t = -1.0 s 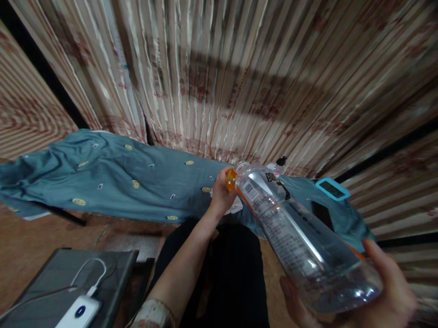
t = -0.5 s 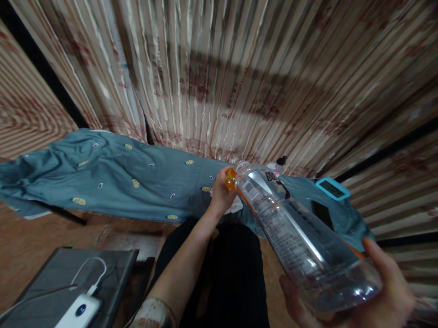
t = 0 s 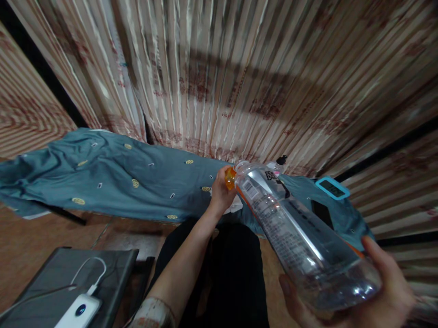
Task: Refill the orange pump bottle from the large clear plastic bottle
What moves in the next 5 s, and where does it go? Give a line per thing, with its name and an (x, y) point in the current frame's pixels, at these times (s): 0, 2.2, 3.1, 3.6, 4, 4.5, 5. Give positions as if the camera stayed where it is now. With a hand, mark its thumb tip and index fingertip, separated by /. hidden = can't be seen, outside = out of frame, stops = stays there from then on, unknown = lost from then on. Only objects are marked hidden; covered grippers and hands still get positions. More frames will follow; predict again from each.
right hand: (282, 269)/(361, 240) (282, 269)/(369, 240) (279, 273)/(377, 245) (279, 271)/(372, 243) (279, 272)/(378, 247) (279, 271)/(374, 243) (279, 271)/(380, 246)

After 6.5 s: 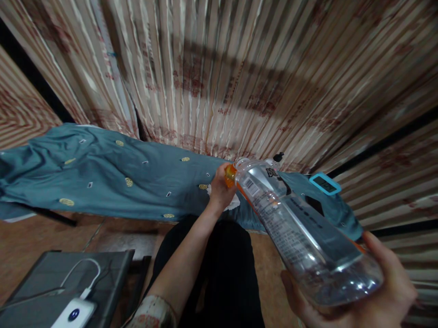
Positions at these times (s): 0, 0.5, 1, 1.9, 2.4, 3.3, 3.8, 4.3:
right hand: (281, 265)/(377, 238) (280, 268)/(375, 238) (281, 269)/(373, 237) (279, 270)/(374, 237) (278, 269)/(379, 237) (283, 273)/(375, 239) (285, 275)/(382, 241) unknown

